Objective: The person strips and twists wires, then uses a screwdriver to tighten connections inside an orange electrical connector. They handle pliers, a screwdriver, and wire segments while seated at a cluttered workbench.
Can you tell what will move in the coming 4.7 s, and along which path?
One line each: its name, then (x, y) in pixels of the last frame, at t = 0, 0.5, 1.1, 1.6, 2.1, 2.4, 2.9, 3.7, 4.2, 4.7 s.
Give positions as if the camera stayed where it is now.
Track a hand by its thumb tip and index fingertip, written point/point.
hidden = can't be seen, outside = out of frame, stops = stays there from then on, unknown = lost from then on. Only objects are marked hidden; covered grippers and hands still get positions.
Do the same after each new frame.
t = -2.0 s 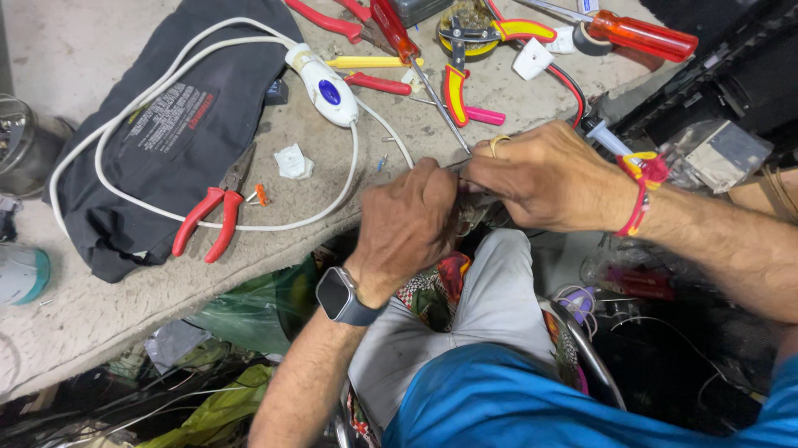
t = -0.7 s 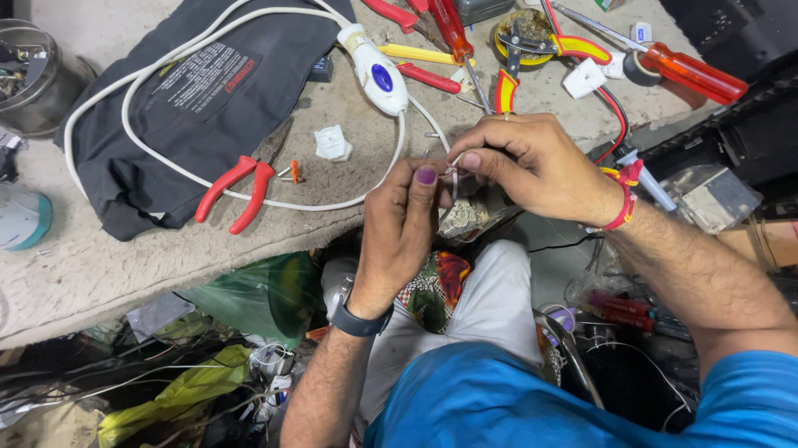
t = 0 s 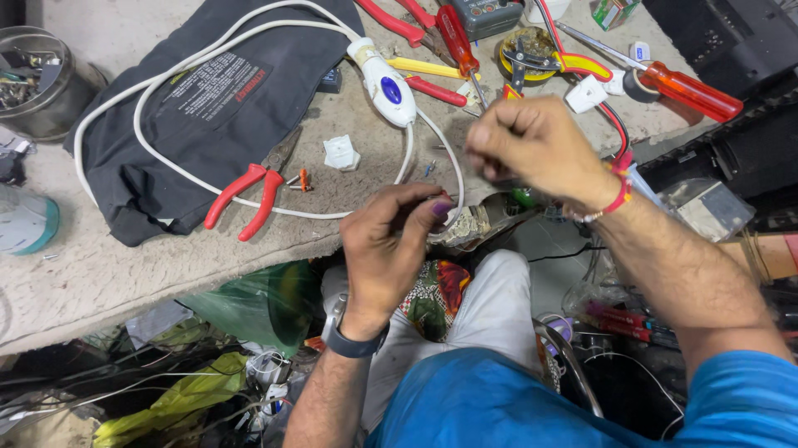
red-handled long-nose pliers: (259, 184) (259, 184) (180, 250) (296, 207) (426, 159) (418, 304) (418, 304) (432, 320) (429, 321) (446, 304)
small metal plug pin: hidden hidden hidden (251, 312) (289, 306) (340, 308) (356, 308) hidden hidden (401, 288)
left hand: (434, 203)/(433, 182) (399, 236)/(406, 224) (236, 345)/(242, 323) (245, 326)/(242, 299) (283, 323)/(280, 296) (334, 319)/(334, 300) (352, 318)/(353, 300) (358, 315)/(364, 321) (354, 316)/(373, 333) (386, 306)/(399, 297)
right hand: (471, 132)/(470, 144) (632, 19)/(644, 14) (201, 257)/(139, 244) unknown

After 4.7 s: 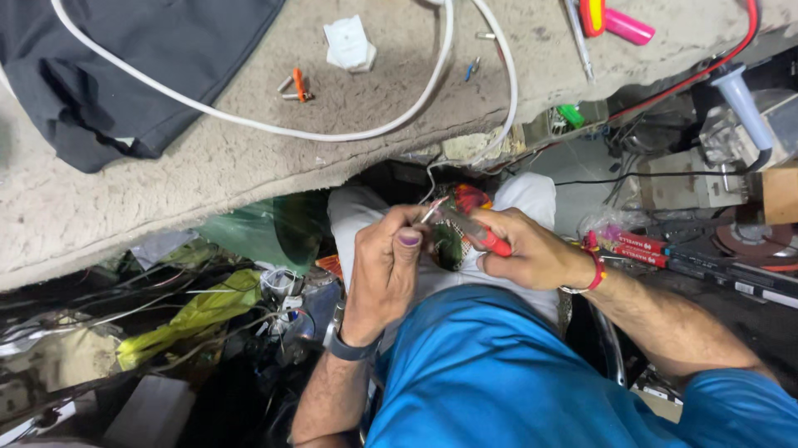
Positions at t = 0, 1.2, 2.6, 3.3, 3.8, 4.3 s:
red-handled long-nose pliers: (478, 233) (495, 240) (499, 263) (525, 248) (533, 225) (533, 240)
small metal plug pin: (431, 210) (460, 207) (462, 220) (495, 199) hidden hidden
left hand: (418, 233)/(431, 222) (461, 227)/(454, 201) (475, 231)/(451, 197) (510, 210)/(494, 175) (531, 247)/(552, 201) (531, 265)/(556, 233)
right hand: (485, 269)/(481, 253) (482, 272)/(479, 225) (496, 311)/(499, 293) (508, 293)/(511, 275) (523, 287)/(508, 262) (582, 234)/(501, 240)

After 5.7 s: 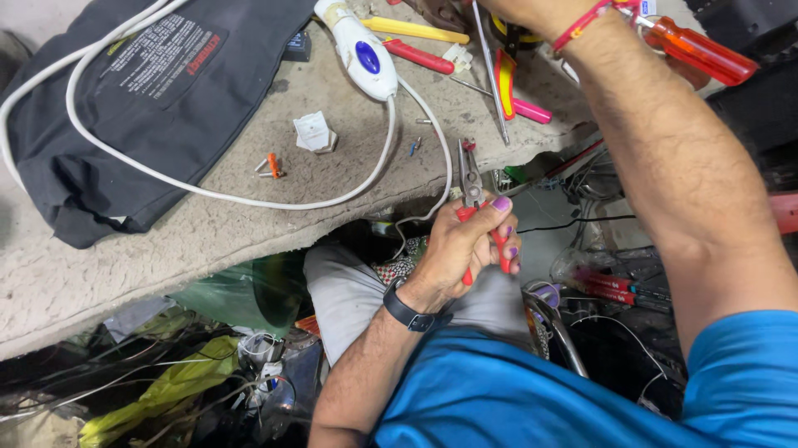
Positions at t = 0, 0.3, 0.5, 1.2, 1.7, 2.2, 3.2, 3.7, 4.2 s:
red-handled long-nose pliers: (478, 209) (490, 202) (500, 194) (490, 135) (507, 86) (519, 50) stops
small metal plug pin: (469, 146) (486, 135) (495, 125) hidden hidden hidden (219, 142) (298, 182) (376, 221)
short blue wire piece: (414, 148) (414, 148) (414, 148) (414, 148) (414, 148) (414, 148) (419, 153) (424, 180) (403, 212)
left hand: (501, 202)/(501, 215) (515, 203)/(517, 216) (531, 200)/(534, 204) (507, 220)/(497, 154) (576, 91)/(572, 59) (501, 231)/(508, 199) (213, 159)/(204, 149) (345, 237)/(335, 210) (371, 227)/(360, 214)

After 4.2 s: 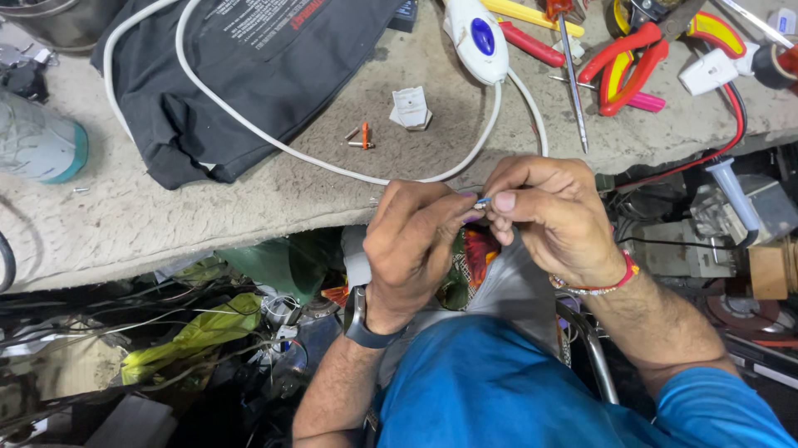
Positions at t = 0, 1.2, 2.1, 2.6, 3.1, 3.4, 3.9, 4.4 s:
small metal plug pin: (478, 207) (505, 202) (497, 190) (436, 191) (418, 143) (368, 130) (343, 125) (340, 136)
short blue wire piece: (484, 200) hidden hidden hidden hidden hidden (502, 124) (502, 124)
left hand: (467, 211)/(466, 196) (486, 212)/(494, 189) (486, 193)/(479, 191) (427, 199)/(419, 189) (311, 186)/(320, 135) (316, 128)/(313, 111) (320, 147)/(316, 133) (328, 153)/(324, 138)
right hand: (504, 200)/(493, 203) (518, 209)/(519, 192) (507, 202)/(514, 188) (490, 189)/(491, 164) (433, 149)/(435, 134) (381, 138)/(384, 124) (353, 132)/(359, 121) (353, 139)/(357, 131)

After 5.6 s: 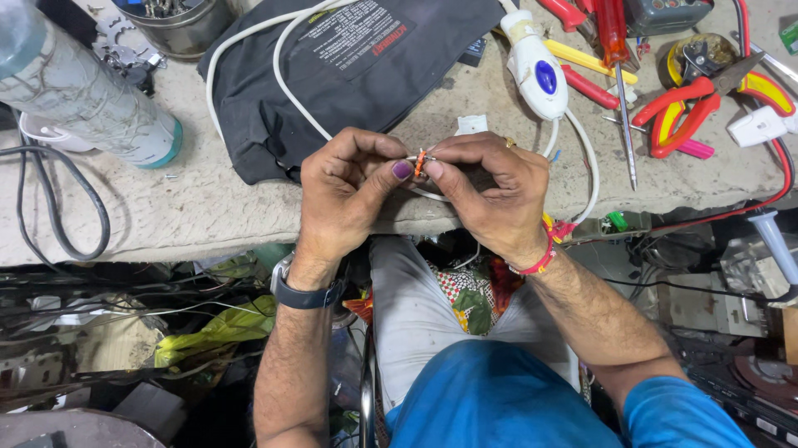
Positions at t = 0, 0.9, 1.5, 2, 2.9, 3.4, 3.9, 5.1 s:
orange plug insert with metal prongs: (419, 164) (429, 175) (439, 171) (433, 175) (433, 177) (436, 176) (437, 168) (438, 158)
small metal plug pin: (413, 158) (421, 163) (427, 167) (425, 168) (423, 170) (426, 169) (433, 160) hidden
left hand: (401, 163)/(396, 150) (409, 178)/(413, 176) (410, 178)/(410, 168) (413, 180)/(414, 170) (415, 180)/(414, 160) (415, 176)/(416, 157) (420, 161)/(428, 137) (454, 150)/(452, 124)
right hand: (432, 167)/(439, 156) (440, 174)/(442, 165) (452, 168)/(453, 155) (445, 173)/(444, 165) (438, 173)/(451, 166) (440, 173)/(453, 164) (446, 164)/(458, 153) (483, 155)/(490, 143)

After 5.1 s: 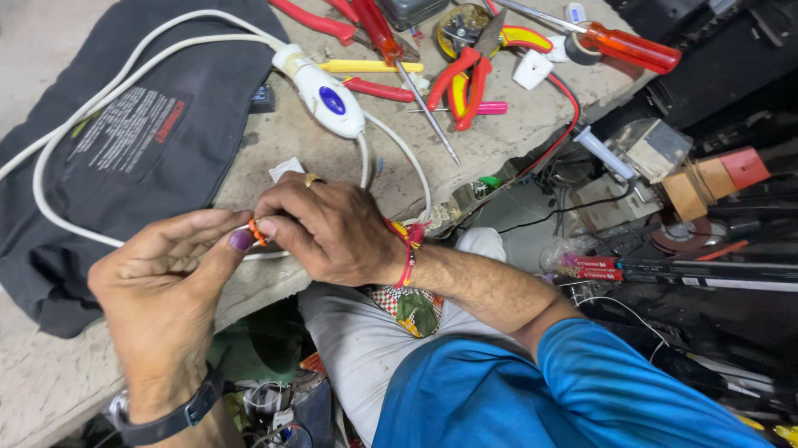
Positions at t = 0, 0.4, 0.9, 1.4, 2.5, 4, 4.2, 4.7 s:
orange plug insert with metal prongs: (257, 231) (253, 228) (241, 237) (231, 246) (230, 245) (235, 247) stops
small metal plug pin: hidden (236, 222) (224, 232) (213, 241) (214, 241) hidden hidden hidden
left hand: (239, 235)/(224, 211) (233, 228)/(203, 186) (173, 240)/(161, 193) (211, 256)/(191, 222) (204, 253)/(226, 235) (210, 251)/(222, 247) (214, 259)/(227, 245) (227, 259)/(236, 247)
right hand: (265, 227)/(266, 212) (259, 222)/(263, 207) (247, 226)/(256, 215) (237, 236)/(248, 225) (242, 233)/(242, 221) (249, 239)/(253, 229) stops

